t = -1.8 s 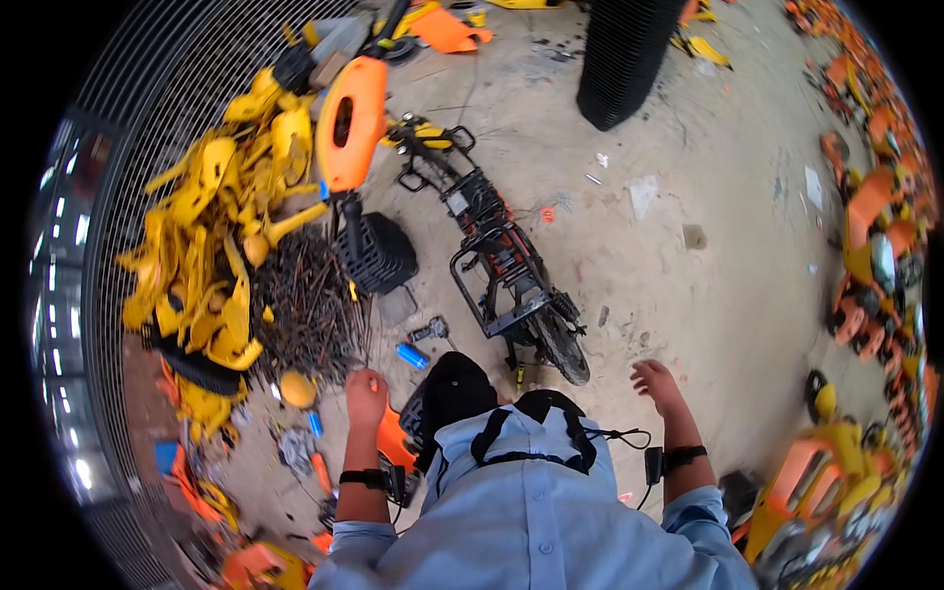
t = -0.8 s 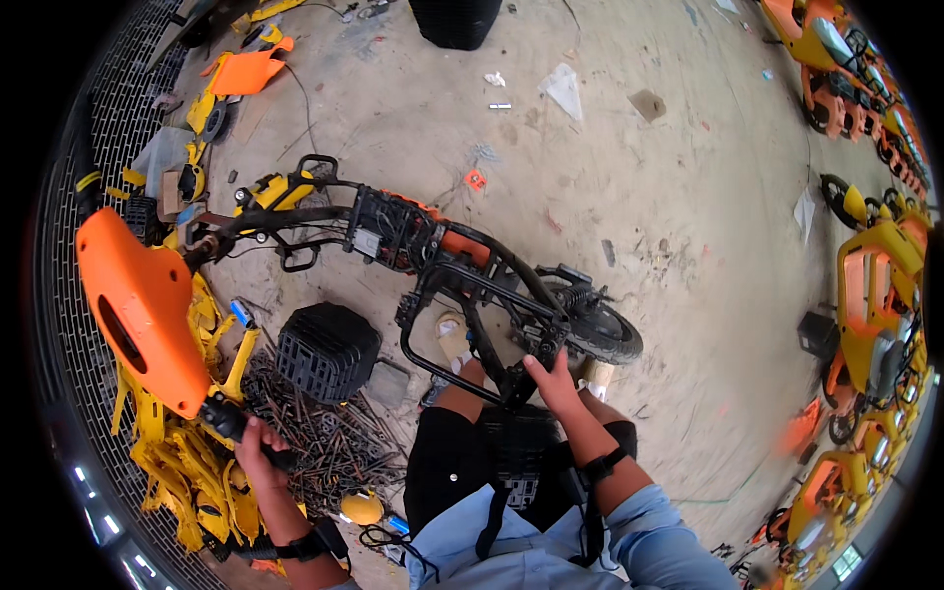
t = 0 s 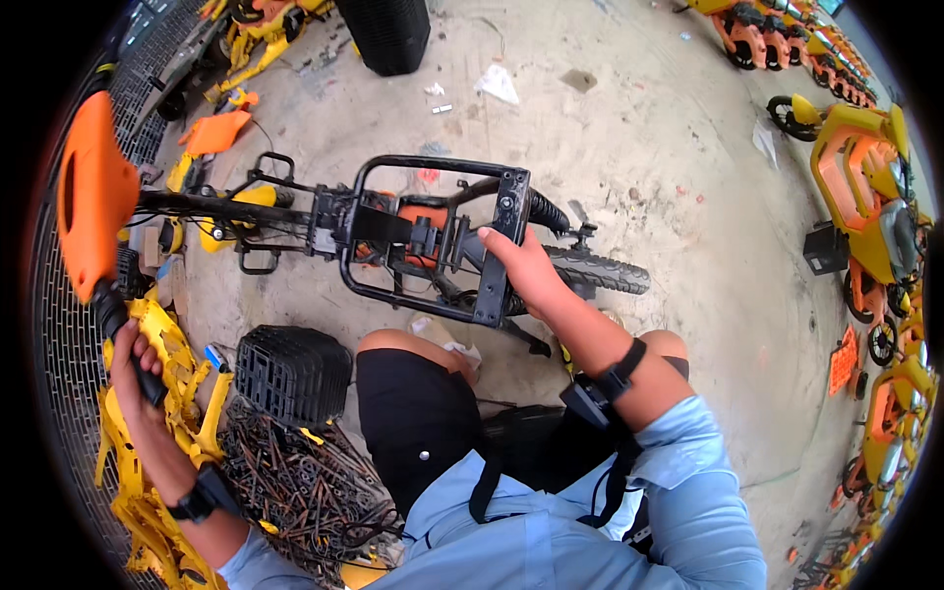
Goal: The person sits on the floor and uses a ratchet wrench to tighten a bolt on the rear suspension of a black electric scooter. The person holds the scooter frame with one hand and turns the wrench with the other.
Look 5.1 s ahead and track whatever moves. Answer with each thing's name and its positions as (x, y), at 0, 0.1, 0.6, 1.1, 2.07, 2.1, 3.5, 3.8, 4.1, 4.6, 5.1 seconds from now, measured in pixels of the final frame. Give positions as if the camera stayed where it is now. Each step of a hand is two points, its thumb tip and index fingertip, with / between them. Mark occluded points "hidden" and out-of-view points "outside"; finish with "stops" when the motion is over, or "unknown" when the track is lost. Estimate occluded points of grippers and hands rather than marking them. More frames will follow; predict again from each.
left hand: (130, 319)/(133, 332) (133, 302)/(138, 309) (140, 311)/(146, 313) (128, 273)/(129, 287) unknown
right hand: (485, 233)/(492, 231) (486, 220)/(493, 219) (492, 233)/(496, 228) (498, 199)/(497, 202) (504, 174)/(501, 185) (506, 174)/(504, 185) (542, 210)/(534, 210) (534, 209)/(527, 210) (529, 182)/(521, 185) (526, 188)/(523, 186) (526, 176)/(520, 183)

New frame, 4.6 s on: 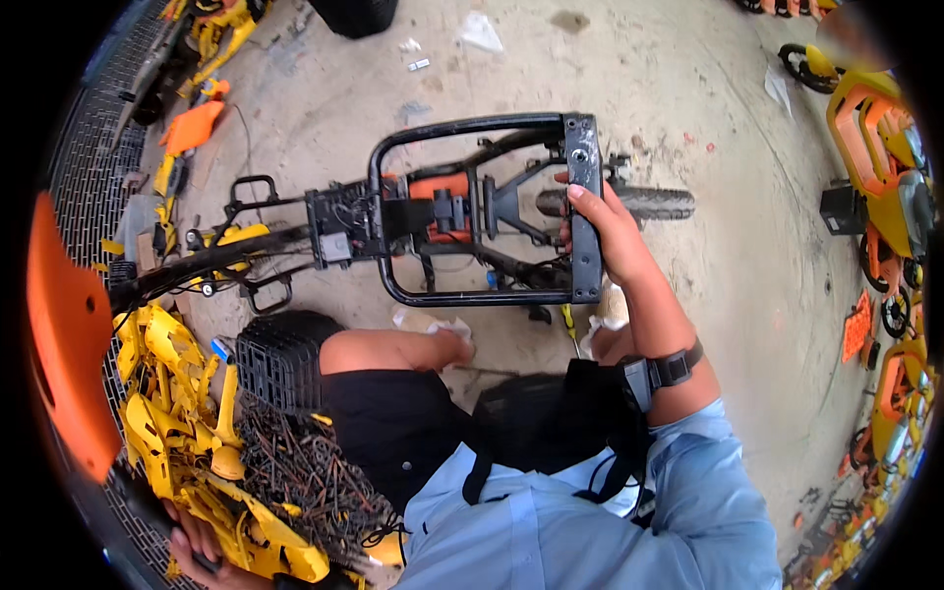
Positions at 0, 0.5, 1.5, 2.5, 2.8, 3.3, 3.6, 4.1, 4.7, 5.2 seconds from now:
black electric scooter frame with orange handlebar cover: (383, 221) (401, 241) (411, 221) (364, 206) (399, 208) (424, 235) stops
ratchet wrench with red handle: hidden hidden (617, 413) (617, 413) (619, 416) (731, 408) (840, 419) (719, 312) (657, 341) (633, 325)
left hand: (168, 526)/(164, 504) (186, 549)/(194, 536) (316, 312)/(313, 286) (322, 337)/(324, 339) (339, 308)/(341, 311) (610, 342)/(615, 332) (645, 351)/(649, 334) (585, 340)/(592, 333) (599, 307)/(599, 310) (594, 297)/(594, 294)
right hand: (573, 189)/(563, 178) (578, 181)/(562, 177) (668, 421)/(664, 420) (593, 423)/(594, 416) (624, 416)/(620, 423) (734, 408)/(730, 412) (851, 427)/(848, 428) (722, 323)/(749, 318) (616, 358)/(615, 349) (599, 329)/(602, 312)

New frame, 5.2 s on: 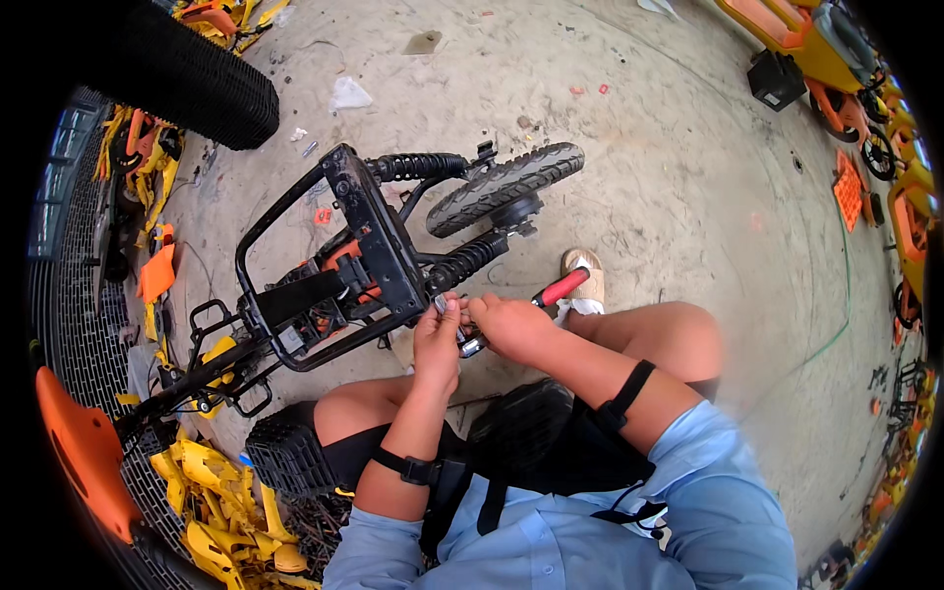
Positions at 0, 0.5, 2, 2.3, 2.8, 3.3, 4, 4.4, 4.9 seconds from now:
ratchet wrench with red handle: (527, 310) (535, 307) (530, 303) (535, 309) (535, 314) (522, 307) (534, 312) (541, 324) (532, 310)
left hand: (451, 300)/(459, 297) (459, 303)/(468, 315) (461, 296)/(467, 315) (460, 298)/(466, 317) (460, 303)/(465, 315) (460, 300)/(464, 316) (469, 301)/(476, 314) (479, 301)/(488, 312) (473, 296)/(476, 308)
right hand: (486, 330)/(481, 312) (498, 338)/(500, 330) (508, 343)/(508, 322) (493, 349)/(505, 330) (499, 339)/(499, 330) (567, 291)/(567, 285) (582, 304)/(585, 298) (593, 335)/(603, 325) (583, 299)/(590, 299)

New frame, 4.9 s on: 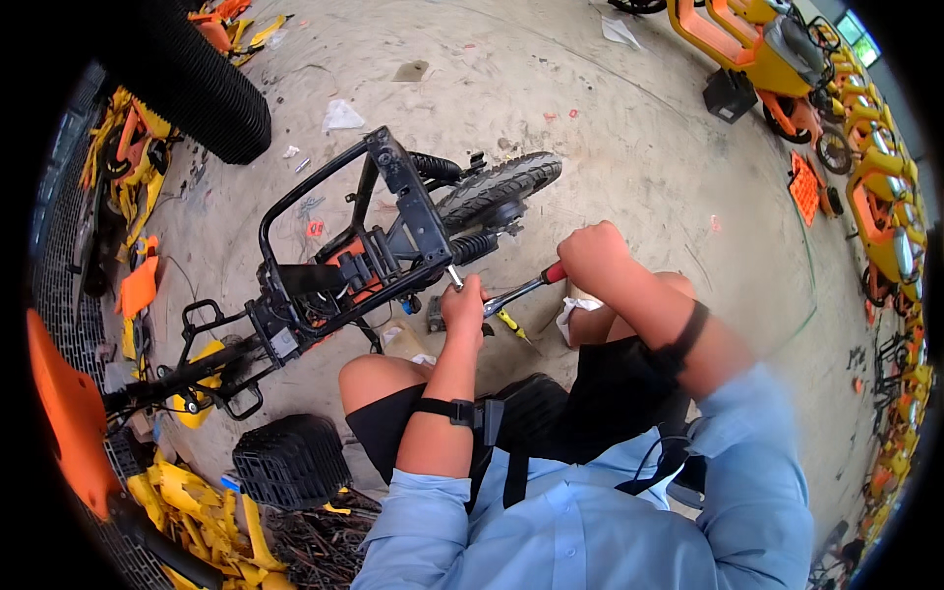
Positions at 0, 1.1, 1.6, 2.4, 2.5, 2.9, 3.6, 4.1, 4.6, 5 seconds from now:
ratchet wrench with red handle: (528, 286) (517, 287) (519, 296) (518, 290) (517, 290) (507, 308) (503, 309) (502, 306) (526, 290) (527, 286)
left hand: (474, 279)/(476, 290) (462, 279)/(463, 293) (463, 281)/(464, 296) (463, 275)/(464, 290) (462, 275)/(462, 290) (457, 279)/(459, 293) (458, 277)/(460, 287) (460, 277)/(460, 284) (445, 304)/(440, 302) (389, 260)/(388, 253)
right hand: (574, 268)/(579, 268) (556, 267)/(558, 267) (567, 274)/(571, 274) (567, 274)/(571, 273) (564, 274)/(565, 273) (557, 296)/(561, 296) (551, 309)/(555, 308) (550, 307)/(556, 302) (564, 282)/(565, 280) (556, 278)/(554, 268)

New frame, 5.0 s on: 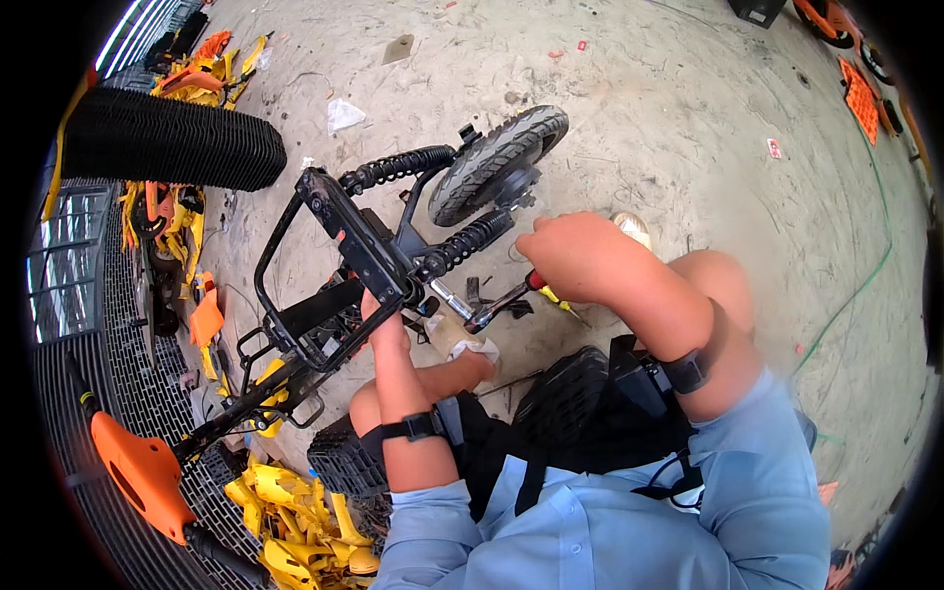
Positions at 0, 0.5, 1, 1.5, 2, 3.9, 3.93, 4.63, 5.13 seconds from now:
ratchet wrench with red handle: (515, 294) (517, 297) (520, 294) (474, 328) (511, 294) (518, 287) (518, 286) (507, 317) (497, 342)
left hand: (386, 275)/(386, 266) (397, 256)/(400, 254) (400, 257)/(409, 258) (404, 254)/(412, 254) (403, 255)/(408, 257) (450, 299)/(469, 295) stops
right hand: (550, 278)/(547, 264) (555, 286)/(529, 262) (582, 279)/(563, 260) (503, 370)/(500, 356) (565, 287)/(563, 264) (549, 234)/(562, 237) (550, 237)/(564, 240) (540, 345)/(534, 301) (519, 389)/(506, 340)

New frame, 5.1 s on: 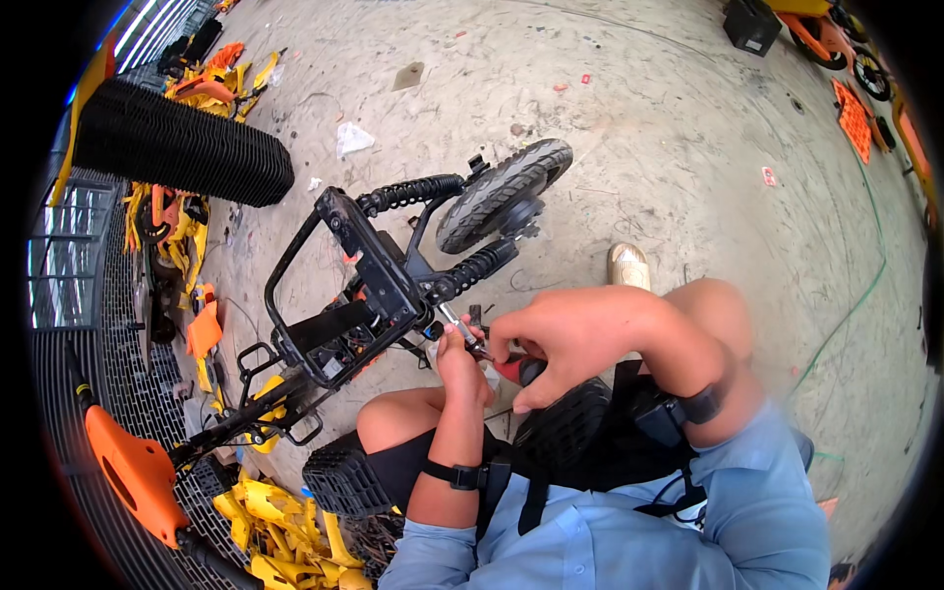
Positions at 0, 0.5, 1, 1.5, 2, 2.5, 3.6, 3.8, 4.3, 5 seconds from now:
ratchet wrench with red handle: (501, 364) (529, 316) (519, 315) (527, 321) (520, 335) (475, 370) (520, 332) (488, 361) (457, 381) (479, 358)
left hand: (448, 325)/(467, 318) (448, 324)/(466, 316) (447, 324)/(466, 317) (446, 325)/(467, 317) (444, 327)/(463, 323) (463, 325)/(468, 318) (463, 326)/(468, 319) (461, 327)/(470, 317) (451, 318)/(465, 308) (438, 302)/(449, 297)
right hand: (527, 404)/(514, 359) (593, 288)/(590, 285) (557, 286)/(560, 284) (582, 302)/(586, 295) (574, 326)/(570, 309) (470, 427)/(466, 412) (572, 325)/(566, 313) (512, 399)/(507, 382) (465, 418)/(456, 385) (469, 384)/(475, 361)

